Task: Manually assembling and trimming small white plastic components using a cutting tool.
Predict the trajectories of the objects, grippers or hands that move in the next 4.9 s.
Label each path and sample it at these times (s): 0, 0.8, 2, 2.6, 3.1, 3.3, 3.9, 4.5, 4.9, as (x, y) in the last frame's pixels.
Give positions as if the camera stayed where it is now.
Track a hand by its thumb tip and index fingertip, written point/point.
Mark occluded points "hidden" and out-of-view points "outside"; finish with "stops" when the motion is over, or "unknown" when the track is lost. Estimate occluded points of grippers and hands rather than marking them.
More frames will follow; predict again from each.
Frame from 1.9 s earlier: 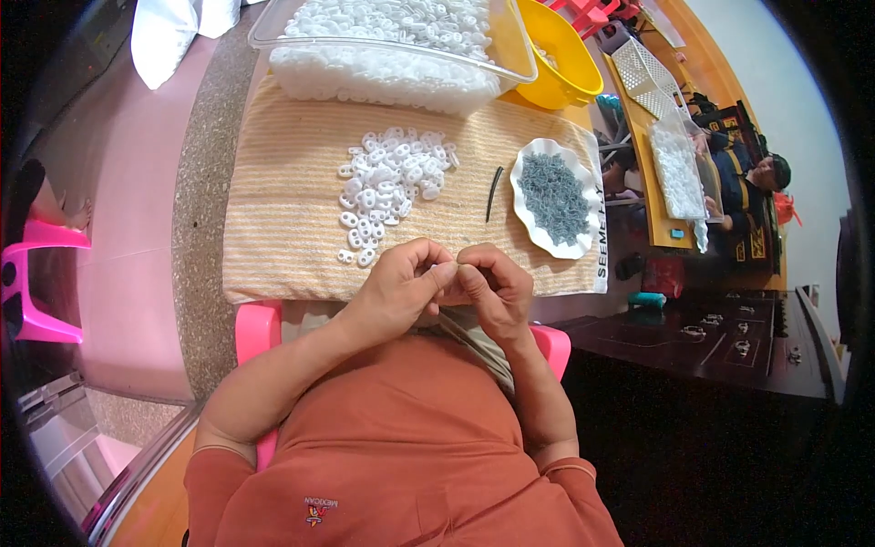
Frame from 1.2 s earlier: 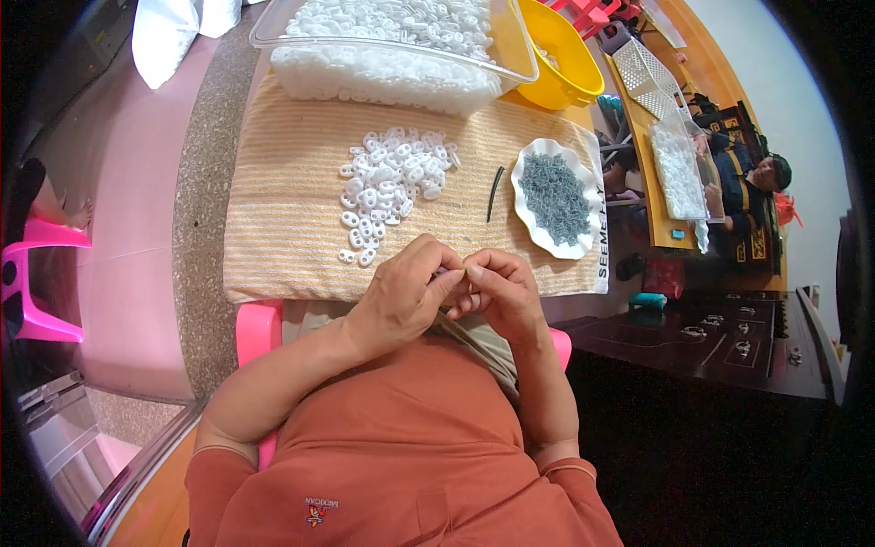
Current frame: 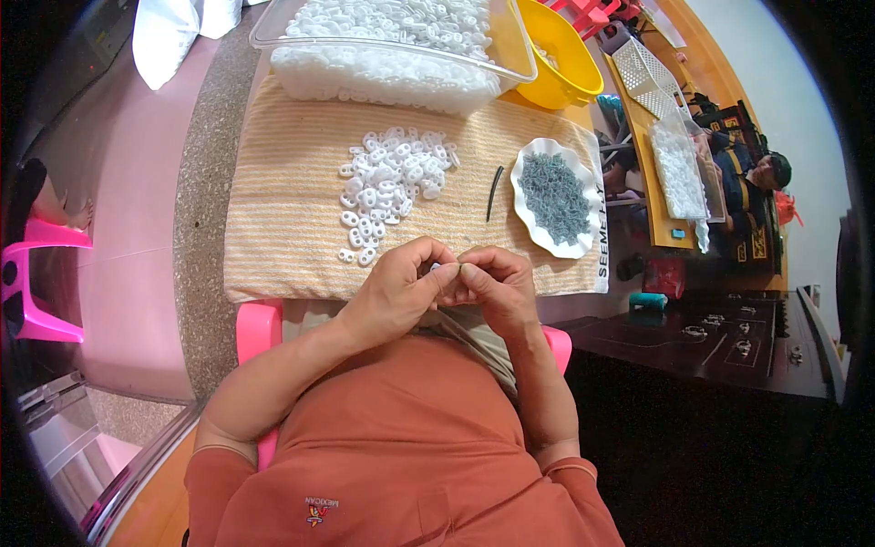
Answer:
right hand: (465, 270)/(459, 267) (470, 268)/(460, 272) (499, 306)/(485, 305) (612, 522)/(505, 526) (467, 263)/(464, 264) (469, 263)/(464, 267) (467, 267)/(472, 265) (469, 267)/(460, 269) (474, 270)/(467, 266)

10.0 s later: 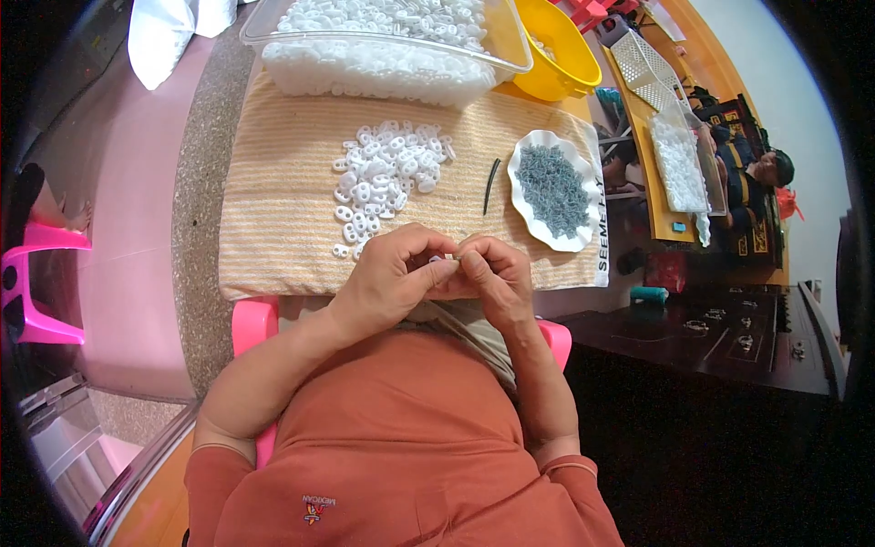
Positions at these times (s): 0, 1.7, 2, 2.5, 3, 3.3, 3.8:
left hand: (450, 264)/(452, 253) (445, 261)/(443, 255) (447, 264)/(445, 256) (450, 266)/(450, 266) (450, 257)/(454, 265) (449, 255)/(454, 263) (452, 263)/(454, 273)
right hand: (468, 254)/(457, 260) (461, 261)/(458, 250) (464, 264)/(464, 251) (466, 264)/(479, 252) (464, 265)/(479, 256) (461, 267)/(464, 256) (454, 279)/(453, 259)

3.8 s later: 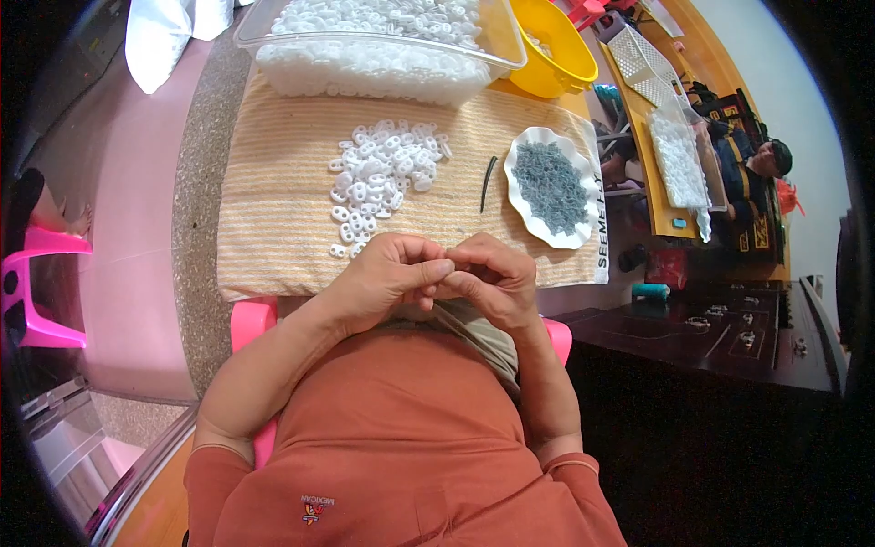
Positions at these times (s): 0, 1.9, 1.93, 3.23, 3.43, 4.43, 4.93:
left hand: (448, 261)/(451, 272) (437, 243)/(436, 247) (436, 243)/(436, 248) (435, 240)/(438, 240) (436, 243)/(442, 241) (446, 257)/(445, 261) (441, 256)/(435, 256)
right hand: (451, 278)/(450, 258) (495, 218)/(497, 217) (491, 218)/(493, 216) (461, 221)/(457, 214) (453, 247)/(445, 240) (459, 259)/(467, 246) (456, 254)/(465, 246)

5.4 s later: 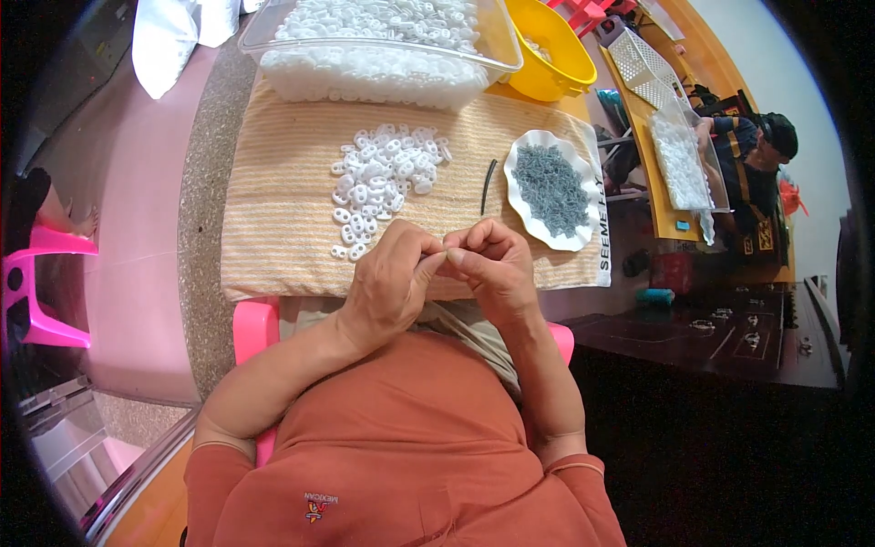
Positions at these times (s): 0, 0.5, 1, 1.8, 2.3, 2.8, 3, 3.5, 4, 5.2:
left hand: (439, 258)/(432, 249) (437, 257)/(430, 248) (437, 256)/(429, 249) (435, 250)/(433, 255) (432, 244)/(432, 253) stops
right hand: (456, 254)/(471, 249) (453, 254)/(476, 256) (452, 255)/(474, 257) (448, 254)/(471, 251) (445, 255)/(471, 254) (446, 253)/(461, 262) (445, 260)/(458, 269) (478, 234)/(485, 234) (480, 224)/(484, 224) (474, 239)/(476, 239)

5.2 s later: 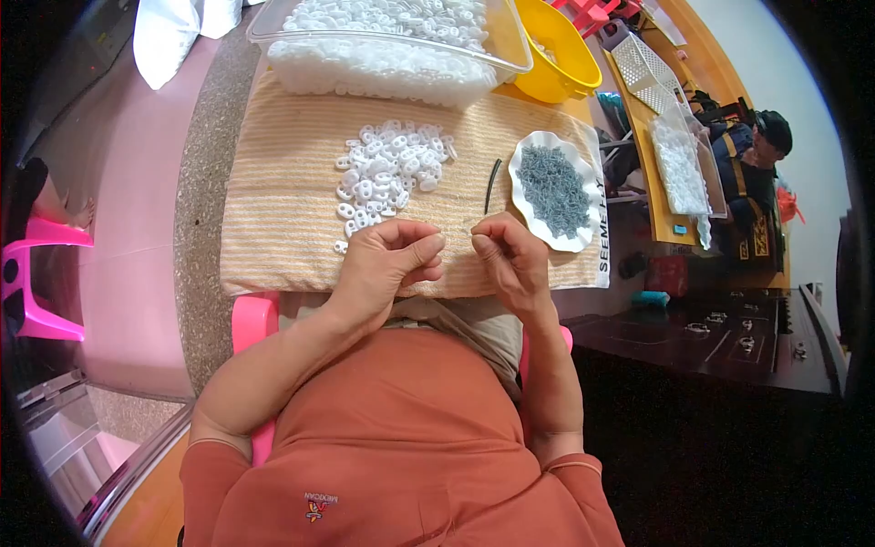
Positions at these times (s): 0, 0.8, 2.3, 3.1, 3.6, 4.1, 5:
left hand: (435, 241)/(432, 234) (436, 247)/(441, 239) (442, 248)/(436, 241) (442, 249)/(449, 239) (437, 248)/(443, 233) stops
right hand: (477, 237)/(479, 237) (460, 248)/(459, 248) (461, 255)/(460, 251) (468, 245)/(465, 243) (462, 246)/(460, 245) (458, 247)/(456, 246) (456, 249)/(453, 250)

